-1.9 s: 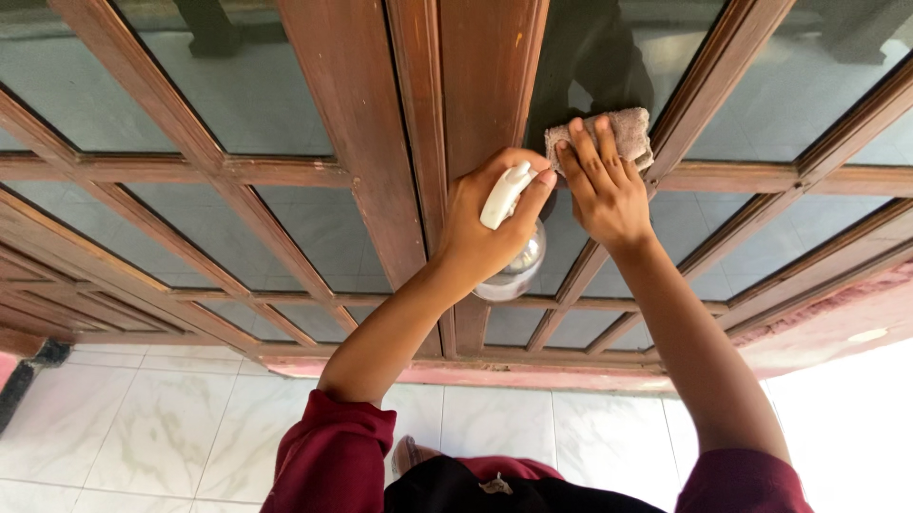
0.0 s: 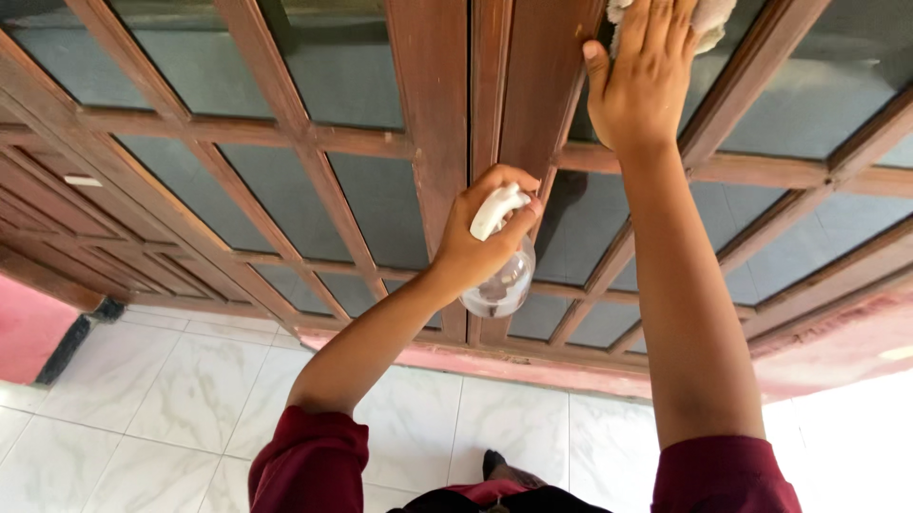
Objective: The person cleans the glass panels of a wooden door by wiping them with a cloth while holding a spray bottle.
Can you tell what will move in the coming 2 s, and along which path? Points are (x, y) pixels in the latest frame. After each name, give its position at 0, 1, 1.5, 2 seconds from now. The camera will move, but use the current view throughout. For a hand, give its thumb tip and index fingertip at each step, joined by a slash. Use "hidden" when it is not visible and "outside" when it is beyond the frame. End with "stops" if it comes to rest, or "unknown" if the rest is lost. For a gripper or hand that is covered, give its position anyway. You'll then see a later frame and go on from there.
clear spray bottle with white trigger: (498, 259) (531, 231) (517, 237) (495, 248)
left hand: (539, 210)/(536, 196) (590, 157)/(570, 166) (577, 169)/(536, 187) (548, 178)/(530, 201)

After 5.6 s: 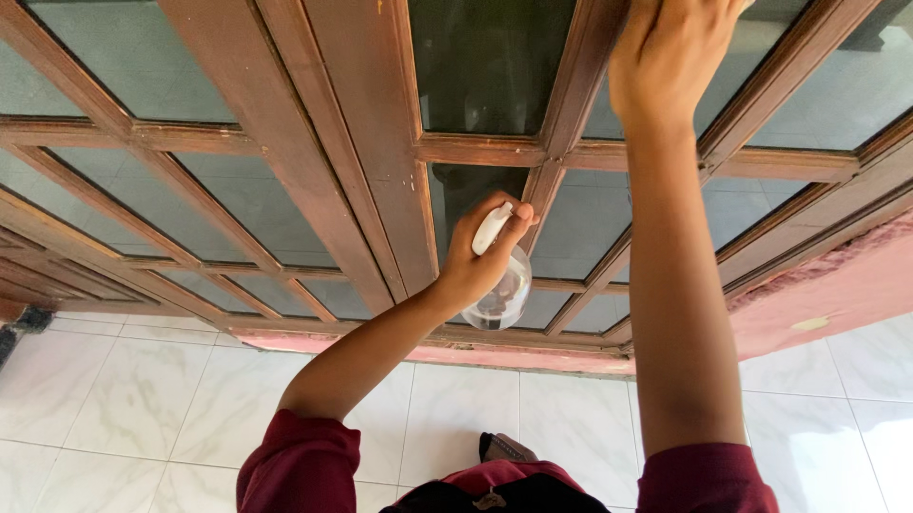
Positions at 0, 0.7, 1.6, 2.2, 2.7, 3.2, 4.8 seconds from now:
clear spray bottle with white trigger: (495, 274) (465, 298) (514, 252) (515, 256) (506, 291) (518, 277) (477, 266)
beige cleaning cloth: hidden (612, 106) (651, 41) outside (627, 114) (769, 147) hidden
left hand: (527, 213)/(527, 226) (495, 241)/(499, 254) (545, 208)/(549, 214) (549, 211)/(552, 220) (540, 242)/(544, 252) (562, 220)/(564, 231) (478, 207)/(488, 215)
right hand: outside (582, 134)/(592, 98) unknown

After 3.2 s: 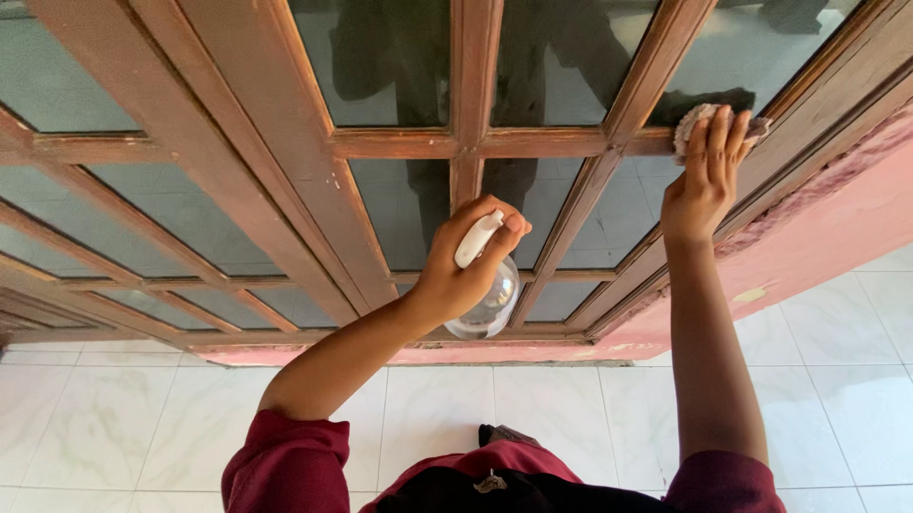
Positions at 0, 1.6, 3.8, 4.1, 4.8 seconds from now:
clear spray bottle with white trigger: (482, 282) (444, 273) (454, 288) (448, 291) (425, 310)
beige cleaning cloth: (718, 131) hidden hidden (664, 98) (569, 193)
left hand: (519, 223)/(523, 233) (439, 216)/(451, 222) (456, 240)/(465, 246) (452, 243)/(459, 248) (428, 262)/(436, 269)

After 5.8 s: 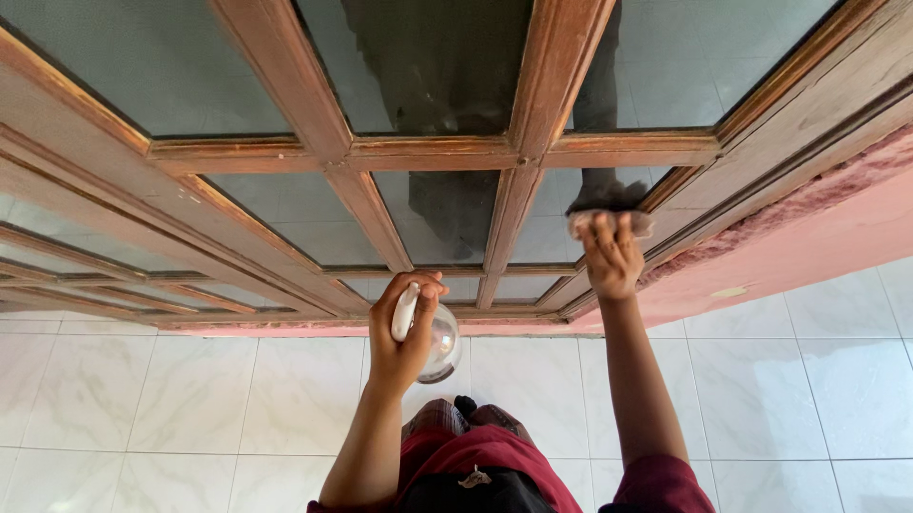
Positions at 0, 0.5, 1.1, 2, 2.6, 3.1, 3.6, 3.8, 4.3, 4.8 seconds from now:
clear spray bottle with white trigger: (431, 336) (414, 341) (418, 342) (414, 346) (368, 363) (303, 385) (301, 380) (296, 381) (278, 408) (262, 412)
beige cleaning cloth: (611, 224) (604, 195) (552, 267) (678, 199) (541, 202) (440, 211) (472, 268) (486, 246) (511, 145) (332, 134)
left hand: (432, 287)/(437, 292) (415, 292)/(423, 294) (415, 293)/(425, 296) (412, 301)/(422, 305) (357, 315)/(372, 316) (290, 337)/(307, 337) (293, 335)/(308, 339) (292, 339)/(305, 345) (269, 361)/(284, 363) (248, 366)/(267, 366)
right hand: (591, 228)/(579, 218) (587, 209)/(594, 177) (535, 275)/(535, 261) (648, 214)/(666, 180) (534, 225)/(539, 191) (423, 231)/(416, 211) (472, 287)/(452, 269) (478, 250)/(463, 241) (503, 167)/(489, 145) (325, 159)/(300, 144)

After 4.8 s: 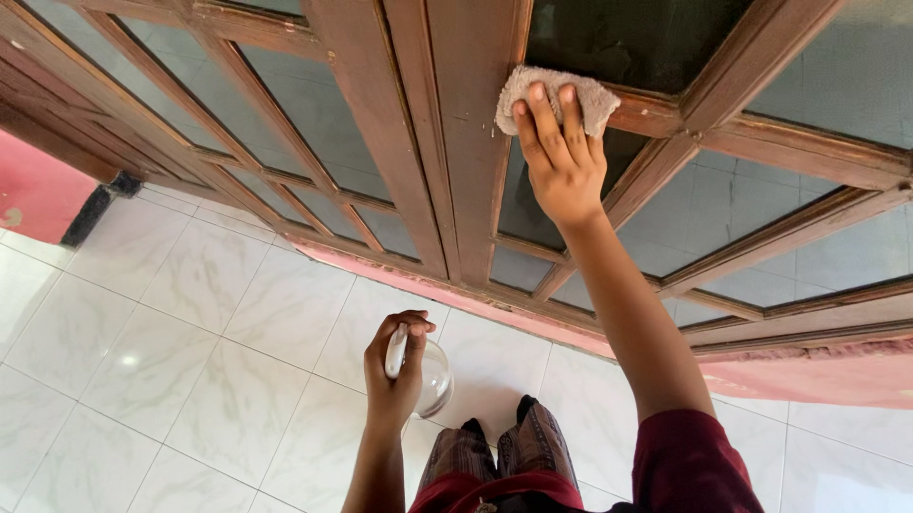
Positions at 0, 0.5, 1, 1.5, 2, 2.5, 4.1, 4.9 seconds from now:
clear spray bottle with white trigger: (422, 373) (423, 372) (429, 351) (430, 356) (436, 360) (459, 363) (633, 315) (628, 337)
beige cleaning cloth: (556, 100) (515, 215) (542, 222) (586, 137) (534, 222) (616, 215) outside hidden
left hand: (418, 324)/(429, 328) (421, 321)/(427, 328) (428, 306)/(436, 313) (427, 309)/(436, 316) (436, 312)/(442, 317) (462, 315)/(467, 321) (682, 263)/(673, 268) (678, 292)/(664, 292)
right hand: (535, 127)/(521, 105) (508, 234)/(500, 219) (548, 240)/(540, 231) (572, 148)/(572, 123) (529, 238)/(514, 224) (601, 231)/(585, 222) (823, 191)/(862, 168) outside

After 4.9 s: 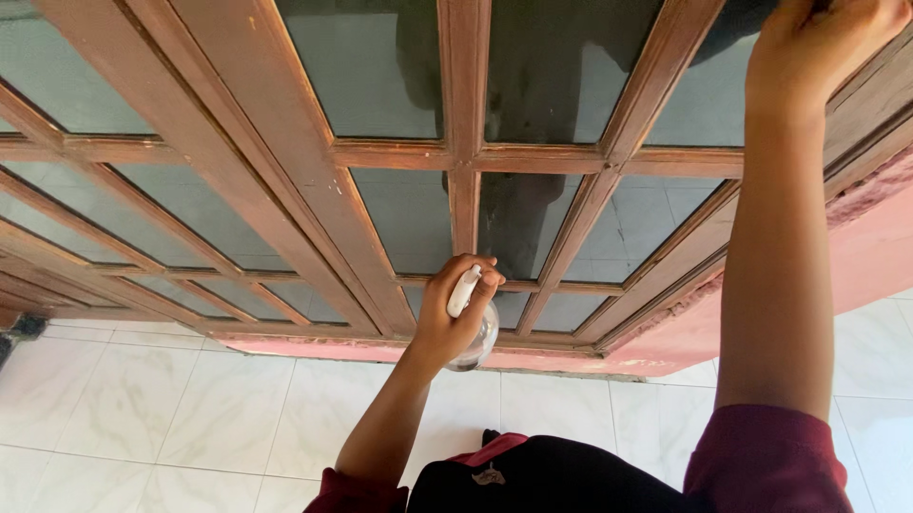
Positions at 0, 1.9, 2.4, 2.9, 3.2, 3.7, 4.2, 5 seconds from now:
clear spray bottle with white trigger: (471, 322) (636, 243) (597, 262) (600, 236) (600, 214) (611, 205) (643, 204) (593, 234)
beige cleaning cloth: hidden hidden hidden hidden outside (785, 6) (797, 31) (772, 81)
left hand: (497, 275)/(495, 279) (698, 150)/(687, 161) (667, 156)/(639, 168) (649, 134)/(630, 149) (632, 117)/(617, 110) (679, 158)/(640, 101) (673, 175)/(657, 125) (629, 165)/(625, 148)

